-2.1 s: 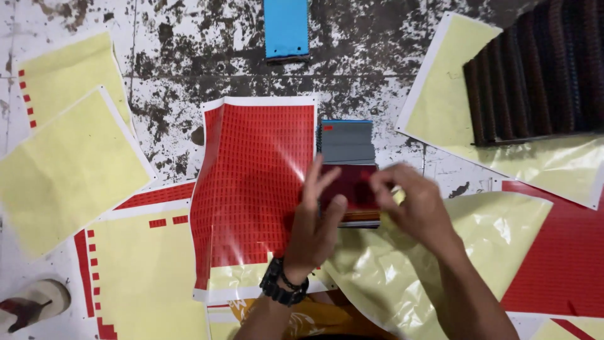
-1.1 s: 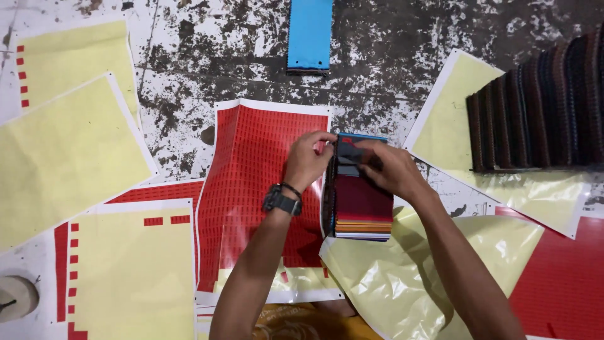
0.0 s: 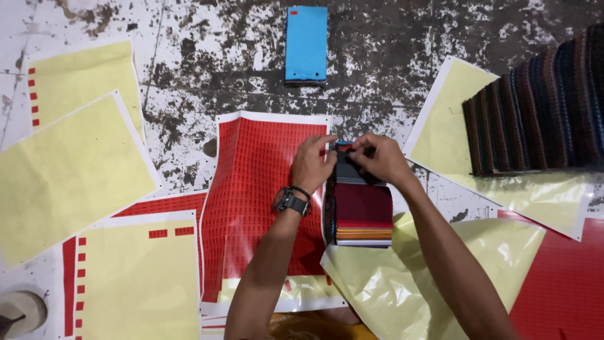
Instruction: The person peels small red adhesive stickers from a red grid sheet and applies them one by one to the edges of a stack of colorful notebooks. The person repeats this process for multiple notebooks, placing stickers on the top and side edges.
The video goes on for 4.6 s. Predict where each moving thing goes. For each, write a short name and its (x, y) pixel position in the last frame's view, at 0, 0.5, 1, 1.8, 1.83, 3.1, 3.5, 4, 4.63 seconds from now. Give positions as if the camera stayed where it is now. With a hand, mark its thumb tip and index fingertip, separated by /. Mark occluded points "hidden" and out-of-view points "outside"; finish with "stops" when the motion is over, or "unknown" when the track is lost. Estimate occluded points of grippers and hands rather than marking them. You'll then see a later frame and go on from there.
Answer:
left hand: (332, 154)/(336, 140) (321, 151)/(323, 145) (325, 154)/(329, 147) (329, 155)/(332, 148) (329, 155)/(332, 148) (315, 143)/(320, 127) (327, 141)/(340, 126) (329, 141)/(341, 131) (332, 144)/(341, 133)
right hand: (351, 158)/(352, 150) (358, 148)/(351, 141) (355, 152)/(350, 151) (347, 155)/(345, 152) (347, 155)/(345, 152) (357, 172)/(359, 164) (351, 151)/(350, 138) (352, 149)/(349, 148) (352, 150)/(349, 150)

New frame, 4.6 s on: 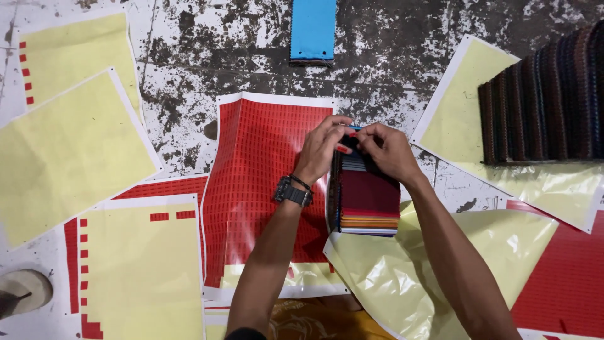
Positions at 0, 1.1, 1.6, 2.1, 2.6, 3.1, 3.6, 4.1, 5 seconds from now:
left hand: (341, 130)/(351, 118) (337, 144)/(349, 136) (324, 135)/(333, 115) (345, 144)/(357, 121) (350, 143)/(356, 106) (335, 143)/(344, 139) (339, 148)/(350, 142) (331, 127)/(335, 111) (332, 144)/(345, 140)
right hand: (361, 136)/(358, 136) (366, 140)/(364, 126) (370, 153)/(374, 151) (359, 142)/(356, 140) (362, 142)/(356, 139) (355, 140)/(354, 139) (367, 141)/(367, 130) (365, 157)/(362, 146) (359, 145)/(352, 140)

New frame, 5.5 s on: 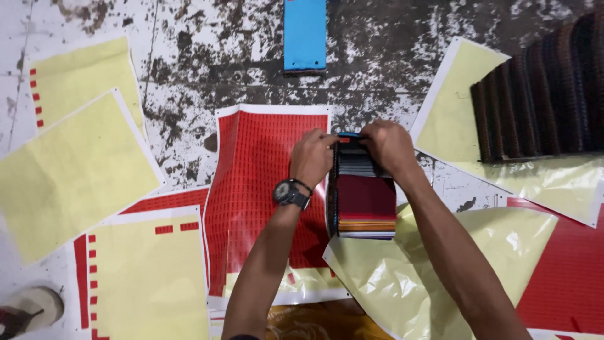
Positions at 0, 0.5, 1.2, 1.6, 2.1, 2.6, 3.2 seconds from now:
left hand: (329, 150)/(340, 142) (328, 129)/(333, 116) (355, 114)/(368, 105) (351, 115)/(368, 107) (359, 120)/(360, 112) (333, 141)/(337, 124) (346, 144)/(336, 128)
right hand: (363, 142)/(361, 136) (364, 170)/(365, 161) (351, 161)/(346, 157) (348, 164)/(346, 161) (353, 164)/(351, 164) (350, 146)/(351, 144) (352, 149)/(356, 143)

